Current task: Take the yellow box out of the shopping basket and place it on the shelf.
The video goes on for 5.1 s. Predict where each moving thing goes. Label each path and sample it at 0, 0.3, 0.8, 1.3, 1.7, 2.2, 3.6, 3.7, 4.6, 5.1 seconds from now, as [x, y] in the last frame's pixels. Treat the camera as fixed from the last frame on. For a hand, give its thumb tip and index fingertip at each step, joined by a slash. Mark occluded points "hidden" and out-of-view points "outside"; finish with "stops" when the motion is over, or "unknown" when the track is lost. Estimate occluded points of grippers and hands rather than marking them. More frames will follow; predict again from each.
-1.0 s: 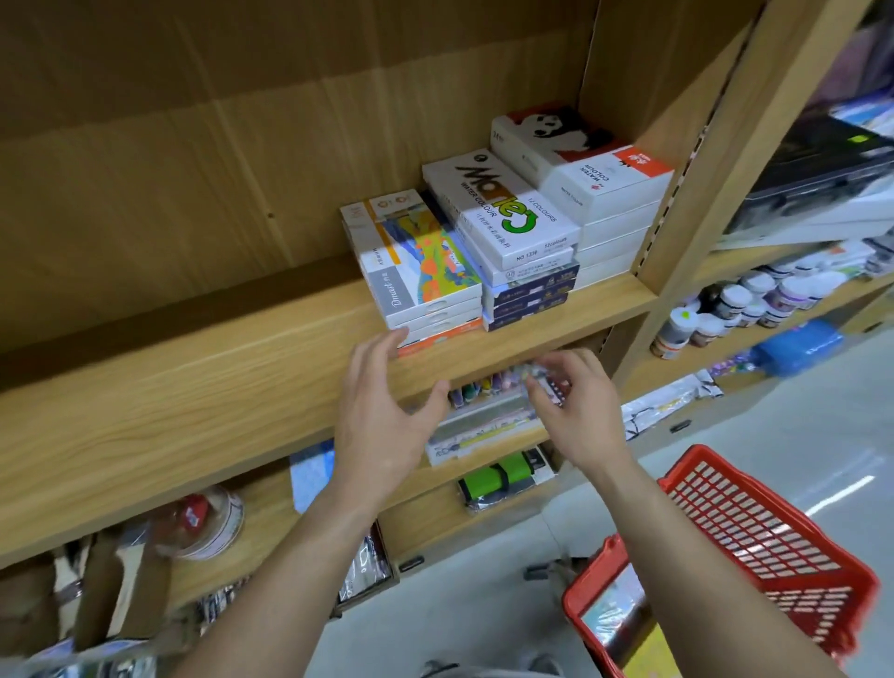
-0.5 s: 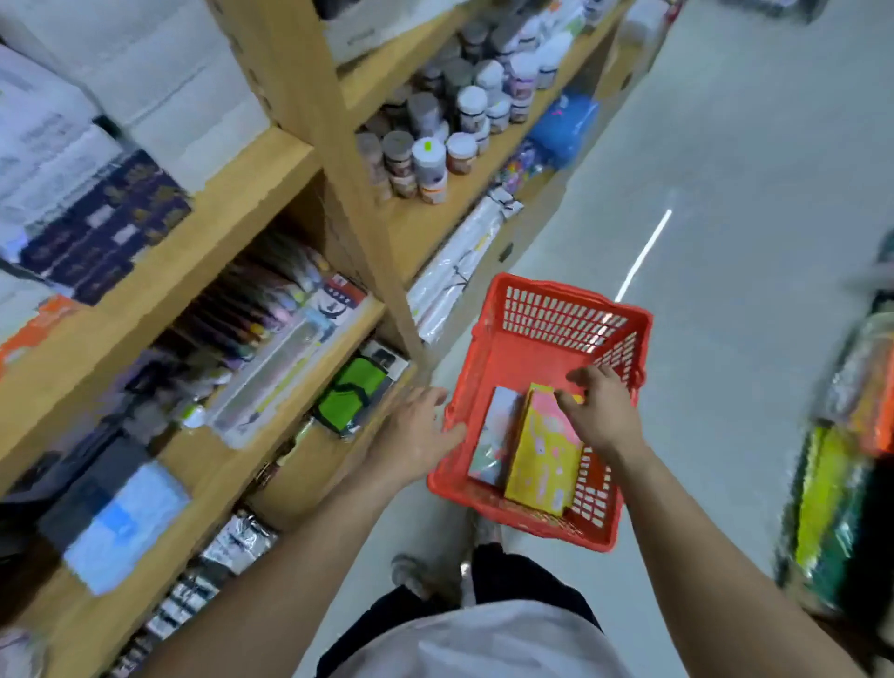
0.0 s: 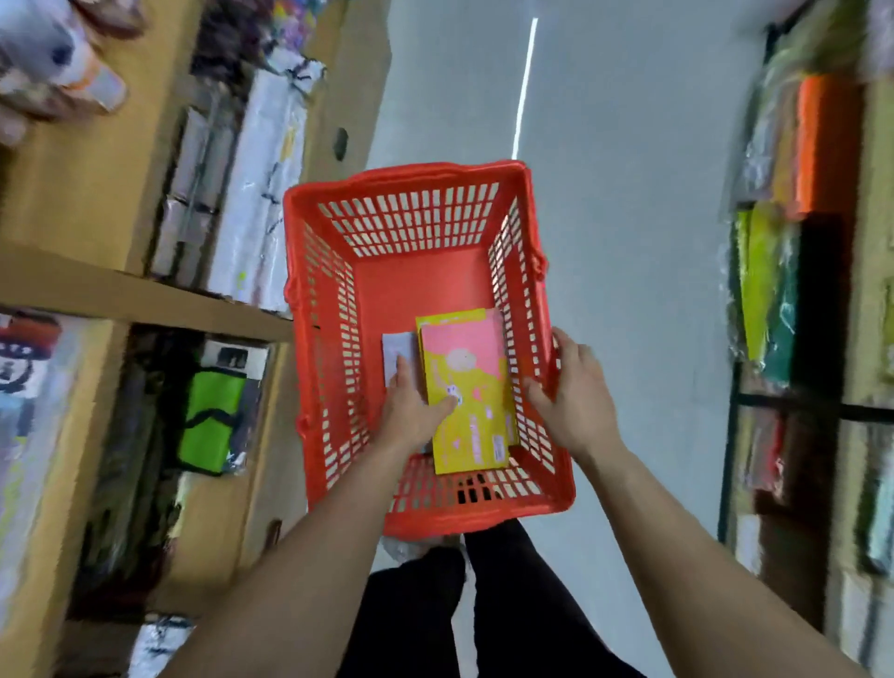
stack of yellow and pink paint boxes: [465, 391] [461, 393] [472, 392] [480, 393] [434, 403] [107, 588] hidden hidden hidden hidden
left hand: [455, 398]/[398, 359] [466, 381]/[411, 362] [473, 388]/[431, 359] [483, 387]/[428, 332] [410, 420]/[343, 337] outside unknown
right hand: [526, 383]/[551, 336] [533, 376]/[544, 330] [523, 379]/[542, 335] [521, 378]/[545, 339] [498, 379]/[542, 338] outside unknown

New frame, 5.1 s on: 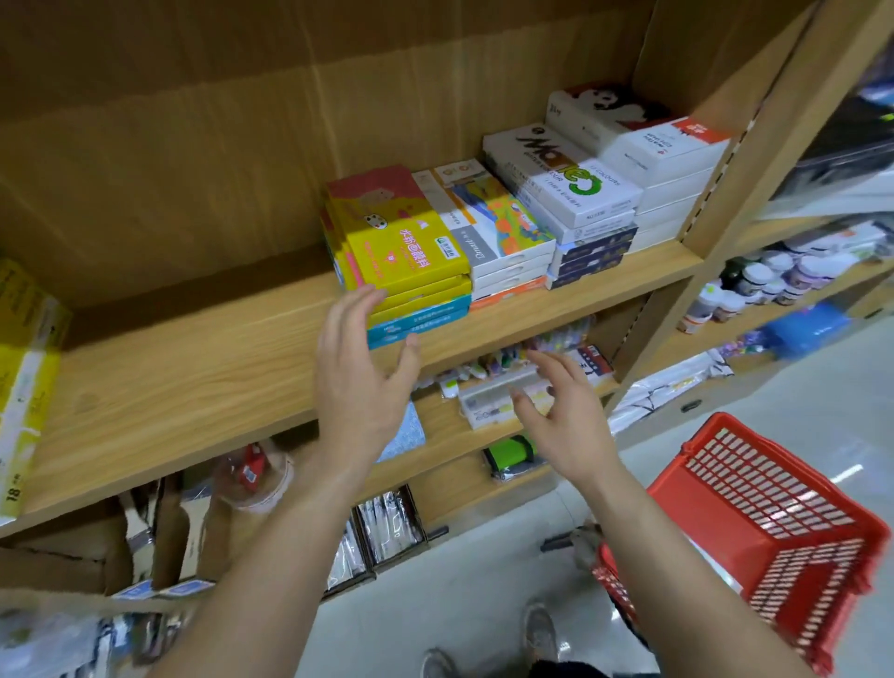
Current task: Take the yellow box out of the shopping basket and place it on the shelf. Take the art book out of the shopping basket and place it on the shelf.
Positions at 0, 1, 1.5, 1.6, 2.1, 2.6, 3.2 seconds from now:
art book with pastel abstract cover: [715, 568] [715, 568] [694, 539] [701, 534] [846, 503] [853, 448] [278, 480]
left hand: [411, 330]/[385, 287] [637, 508]/[639, 501] [641, 508]/[635, 503] [644, 508]/[640, 502] [684, 502]/[654, 476] [660, 451]/[644, 403] [255, 489]/[188, 432]
right hand: [515, 389]/[525, 351] [693, 586]/[717, 600] [679, 570]/[706, 587] [684, 566]/[706, 577] [807, 534]/[819, 524] [784, 414]/[797, 391] [393, 410]/[384, 342]

